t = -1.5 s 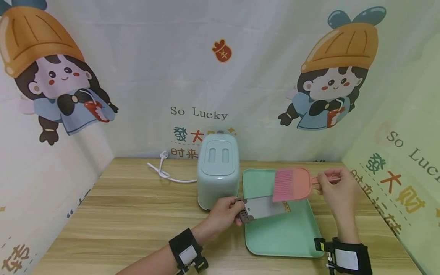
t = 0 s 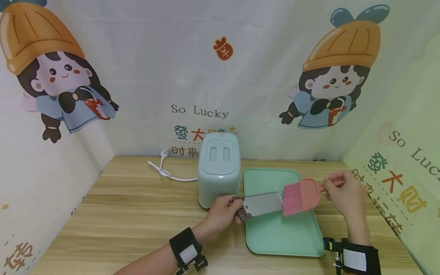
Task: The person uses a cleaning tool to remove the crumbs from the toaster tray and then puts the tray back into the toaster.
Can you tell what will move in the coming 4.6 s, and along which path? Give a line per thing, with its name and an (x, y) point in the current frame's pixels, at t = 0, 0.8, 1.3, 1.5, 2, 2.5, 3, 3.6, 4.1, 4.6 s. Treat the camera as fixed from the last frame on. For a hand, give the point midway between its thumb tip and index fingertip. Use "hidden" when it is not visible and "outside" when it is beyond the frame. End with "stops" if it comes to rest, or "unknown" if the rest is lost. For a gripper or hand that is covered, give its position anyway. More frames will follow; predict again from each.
pink hand brush: (307, 195) (307, 195) (296, 197) (300, 198) (309, 186) (303, 191) (311, 183) (309, 192) (298, 198) (307, 195)
right hand: (315, 176) (314, 177) (303, 175) (304, 176) (318, 171) (312, 174) (321, 170) (315, 174) (303, 177) (310, 175)

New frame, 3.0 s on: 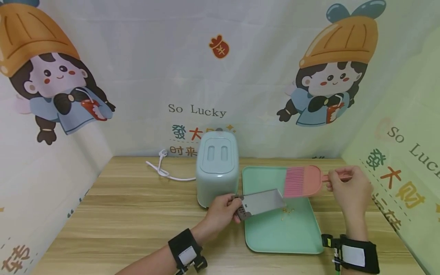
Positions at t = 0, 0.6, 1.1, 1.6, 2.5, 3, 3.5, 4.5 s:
pink hand brush: (309, 181) (308, 191) (297, 197) (305, 194) (303, 181) (310, 197) (302, 188) (300, 186)
right hand: (319, 169) (313, 172) (301, 176) (308, 174) (312, 168) (316, 176) (309, 170) (302, 170)

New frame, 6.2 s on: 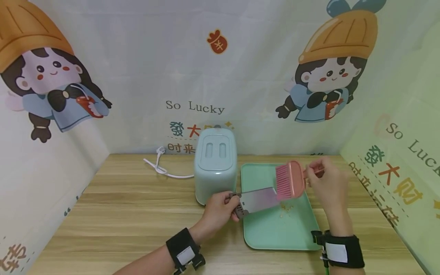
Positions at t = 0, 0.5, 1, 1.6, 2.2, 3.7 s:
pink hand brush: (295, 180) (302, 177) (301, 188) (299, 191) (313, 192) (347, 186)
right hand: (300, 165) (307, 164) (306, 168) (305, 171) (321, 172) (347, 184)

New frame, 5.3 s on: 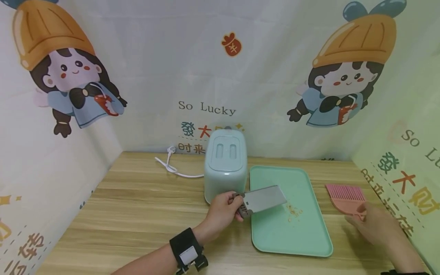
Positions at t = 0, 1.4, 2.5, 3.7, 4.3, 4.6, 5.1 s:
metal toaster crumb tray: (262, 200) (266, 194) (254, 219) (228, 238) (224, 235) (223, 231) (222, 224)
left hand: (237, 195) (242, 196) (212, 143) unknown
right hand: (330, 205) (255, 199) (251, 222) (229, 240) (225, 235) (223, 228) (223, 219)

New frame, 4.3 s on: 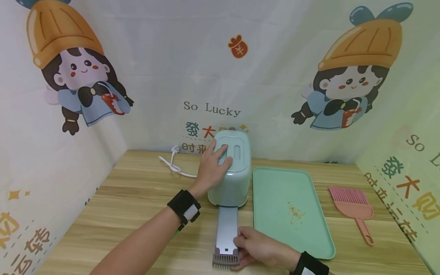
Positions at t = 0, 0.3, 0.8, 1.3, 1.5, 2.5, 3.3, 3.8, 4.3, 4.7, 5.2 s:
metal toaster crumb tray: (227, 235) (226, 230) (225, 224) (225, 220) (225, 218) (226, 214) stops
right hand: (228, 234) (226, 228) (226, 219) (227, 214) (227, 213) (229, 202) (231, 198) (232, 199) (240, 192) stops

